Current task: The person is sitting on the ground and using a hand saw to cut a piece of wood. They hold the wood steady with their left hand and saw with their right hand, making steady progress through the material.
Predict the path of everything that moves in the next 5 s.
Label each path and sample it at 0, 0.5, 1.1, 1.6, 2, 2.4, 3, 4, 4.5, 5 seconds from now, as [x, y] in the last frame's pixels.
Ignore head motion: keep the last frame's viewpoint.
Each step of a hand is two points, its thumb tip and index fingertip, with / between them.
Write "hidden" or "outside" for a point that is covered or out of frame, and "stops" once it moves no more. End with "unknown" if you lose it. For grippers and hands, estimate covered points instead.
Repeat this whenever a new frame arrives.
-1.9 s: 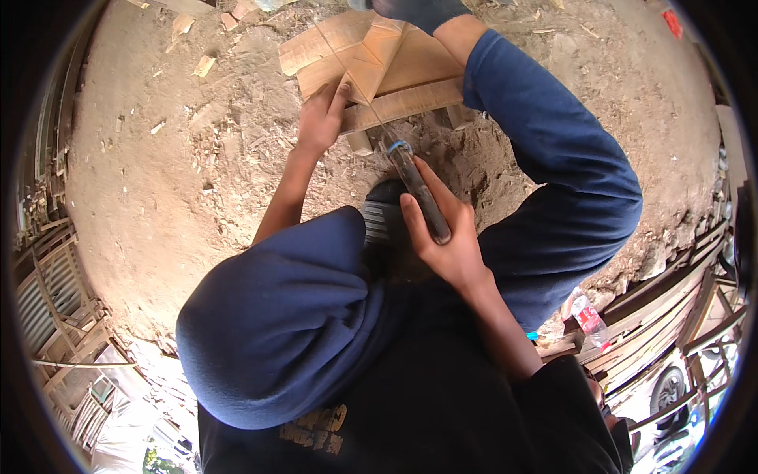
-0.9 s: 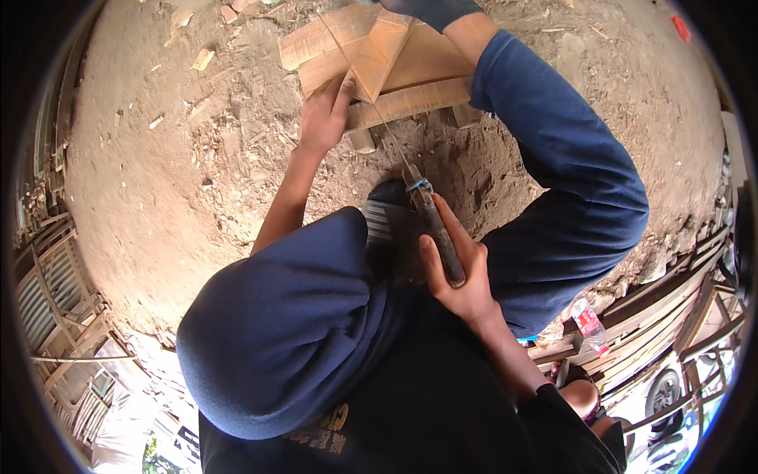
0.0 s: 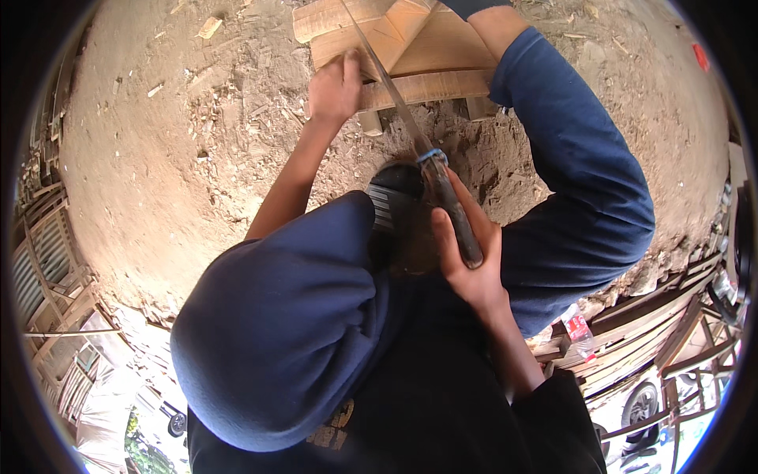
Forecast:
hand saw with dark handle and blue band: [420, 141] [419, 147] [411, 123] [424, 118] [419, 128] [424, 124] [439, 154] [402, 99] [442, 148] [426, 124]
wooden plank with zigzag cuts: [406, 21] [405, 20] [408, 24] [413, 25] [411, 27] [411, 28] [415, 30] [390, 43] [397, 49] [396, 51]
left hand: [355, 50]/[354, 61] [354, 48]/[355, 69] [363, 53]/[362, 71] [368, 57]/[367, 66] [369, 53]/[364, 70] [362, 54]/[364, 76] [363, 58]/[359, 76] [351, 61]/[347, 63] [359, 55]/[356, 70] [361, 55]/[356, 71]
right hand: [434, 215]/[448, 174] [429, 221]/[447, 177] [423, 195]/[443, 154] [435, 187]/[453, 147] [430, 200]/[449, 159] [446, 205]/[459, 162] [451, 221]/[465, 178] [420, 184]/[433, 141] [449, 213]/[464, 169] [442, 200]/[454, 159]

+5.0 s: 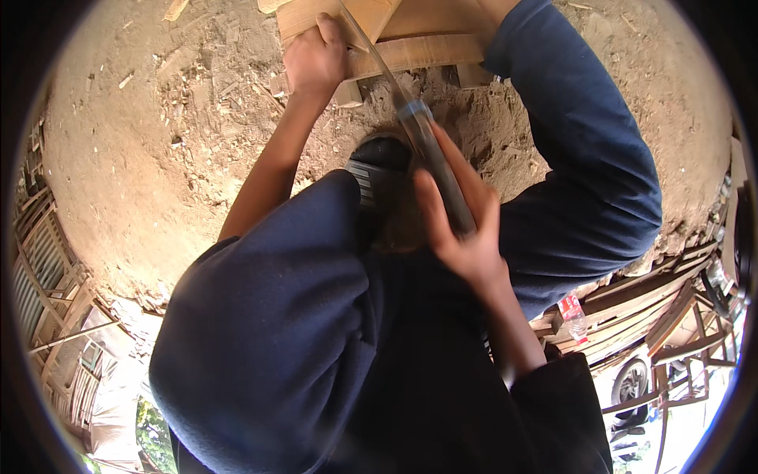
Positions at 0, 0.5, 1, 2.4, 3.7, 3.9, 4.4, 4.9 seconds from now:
hand saw with dark handle and blue band: [403, 96] [396, 81] [422, 136] [406, 106] [406, 135] [415, 155] [393, 124] [615, 185]
wooden plank with zigzag cuts: [371, 13] [369, 10] [373, 11] outside outside outside outside outside
left hand: [330, 19]/[327, 37] [327, 17]/[327, 36] [323, 15]/[323, 35] [328, 22]/[329, 44] [319, 17]/[324, 32] [321, 17]/[325, 33] [309, 13]/[320, 38] [366, 9]/outside
right hand: [422, 186]/[437, 135] [422, 178]/[436, 130] [432, 208]/[449, 153] [422, 194]/[441, 138] [420, 223]/[439, 169] [426, 239]/[446, 185] [409, 206]/[429, 152] [580, 321]/[612, 243]

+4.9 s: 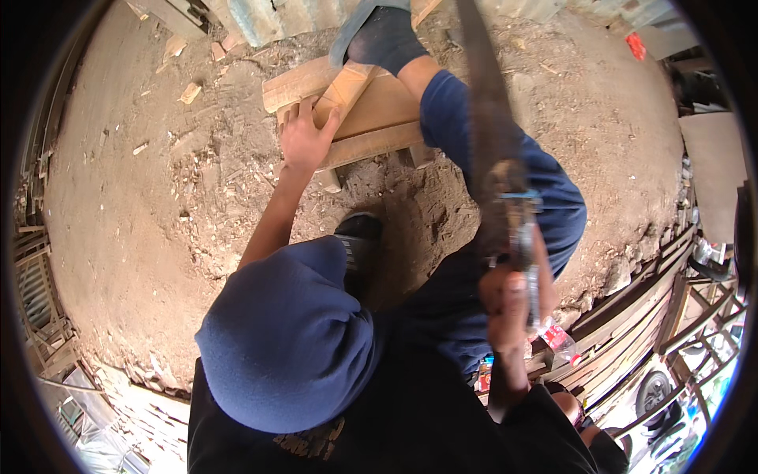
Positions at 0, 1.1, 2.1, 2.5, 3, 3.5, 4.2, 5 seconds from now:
hand saw with dark handle and blue band: [505, 178] [645, 245] [509, 174] [505, 174] [505, 172] [511, 164] [469, 126] [436, 121]
wooden plank with zigzag cuts: [354, 77] [315, 70] [305, 89] [301, 90] [331, 67] [337, 142] [336, 155] [333, 154]
left hand: [342, 111]/[316, 100] [295, 115]/[298, 120] [313, 191]/[305, 154] [283, 190]/[272, 169] [347, 75]/[318, 53] [342, 162]/[318, 132] [375, 146]/[342, 116] [376, 122]/[356, 87]
right hand: [516, 276]/[526, 222] [610, 295]/[614, 271] [493, 216]/[516, 197] [484, 220]/[507, 191] [491, 212]/[509, 196] [503, 197]/[512, 188] [476, 180]/[485, 158] [447, 176]/[457, 149]

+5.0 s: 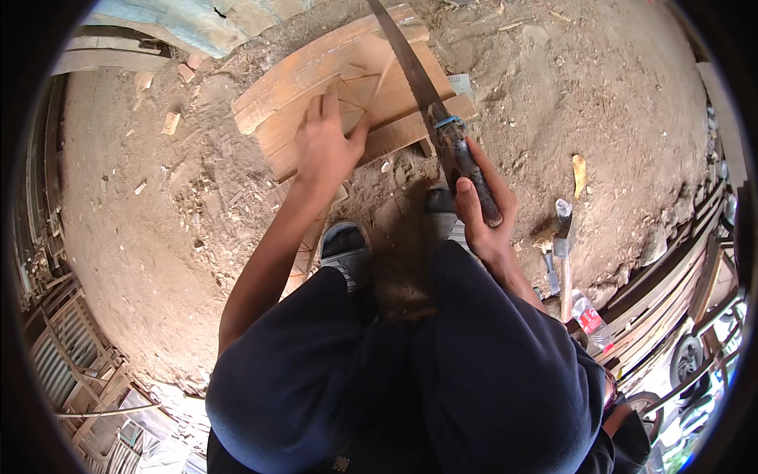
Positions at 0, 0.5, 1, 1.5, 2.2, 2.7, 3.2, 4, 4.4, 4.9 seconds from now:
hand saw with dark handle and blue band: [436, 111] [398, 98] [410, 107] [425, 121] [442, 127] [438, 122] [436, 123] [446, 126] [449, 125] [427, 115]
wooden plank with zigzag cuts: [324, 166] [323, 167] [322, 167] [322, 149] [330, 135] stops
left hand: [366, 117]/[332, 82] [354, 97]/[317, 63] [355, 100]/[330, 60] [357, 103]/[332, 60] [357, 106]/[331, 65] [358, 102]/[327, 61] [357, 105]/[332, 67] [355, 104]/[329, 65] stops
right hand: [459, 182]/[468, 142] [431, 159]/[437, 120] [445, 168]/[447, 124] [465, 185]/[460, 132] [491, 182]/[479, 125] [489, 180]/[476, 124] [487, 183]/[474, 128] [494, 184]/[481, 128] [499, 182]/[486, 131] [486, 174]/[473, 130]

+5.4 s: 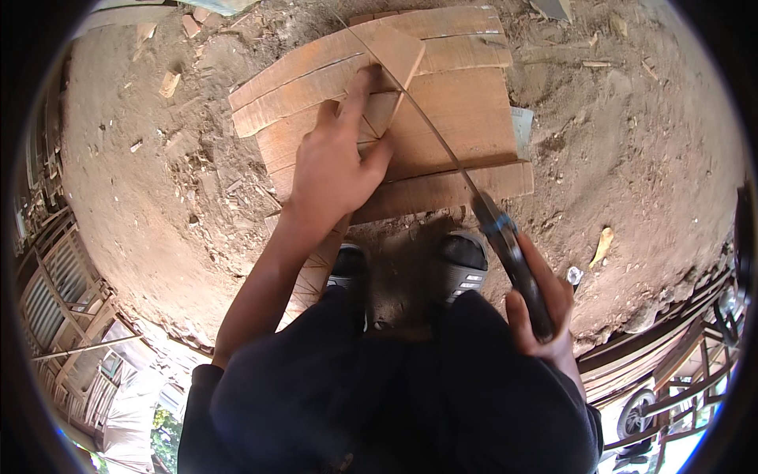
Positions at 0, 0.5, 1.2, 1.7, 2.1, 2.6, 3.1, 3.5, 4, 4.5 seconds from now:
hand saw with dark handle and blue band: [480, 199] [491, 204] [491, 203] [467, 165] [453, 146] [448, 134] [475, 165] [453, 140] [463, 149] [467, 181]
left hand: [386, 137]/[365, 70] [382, 129]/[360, 66] [382, 129]/[338, 83] [382, 130]/[344, 101] [382, 130]/[343, 101] [380, 129]/[343, 103] [381, 126]/[343, 102] [389, 132]/[351, 104] [395, 135]/[359, 99] [397, 134]/[362, 99]
right hand: [512, 293]/[522, 226] [516, 301]/[527, 233] [515, 290]/[529, 219] [498, 258]/[510, 186] [497, 258]/[504, 185] [504, 255]/[508, 181] [509, 265]/[512, 190] [499, 247]/[503, 174] [494, 249]/[501, 182] [487, 279]/[503, 217]

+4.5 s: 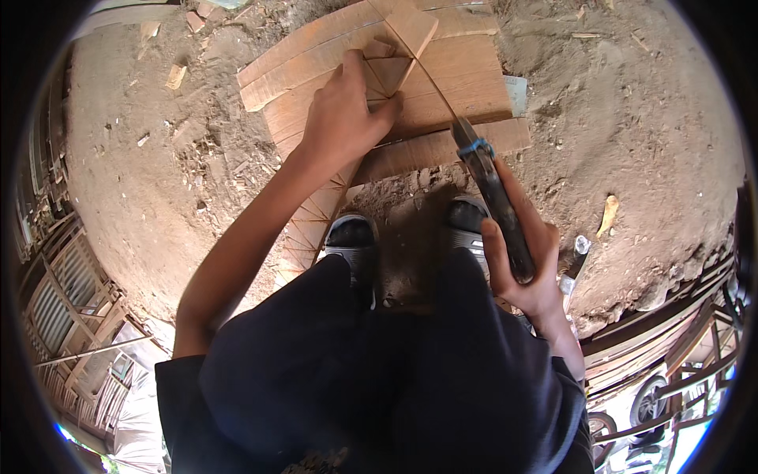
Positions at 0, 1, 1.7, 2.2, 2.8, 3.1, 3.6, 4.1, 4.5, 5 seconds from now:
hand saw with dark handle and blue band: [463, 128] [497, 184] [488, 173] [503, 202] [473, 122] [497, 187] [483, 141] [467, 122] [466, 117] [469, 140]
left hand: [397, 98]/[362, 70] [408, 95]/[376, 61] [408, 90]/[376, 65] [407, 92]/[377, 60] stops
right hand: [491, 224]/[501, 161] [509, 252]/[524, 200] [502, 255]/[520, 201] [511, 269]/[529, 217] [494, 218]/[507, 164] [508, 261]/[525, 206] [501, 236]/[516, 180] [490, 222]/[504, 166] [485, 214]/[501, 160] [487, 239]/[506, 183]

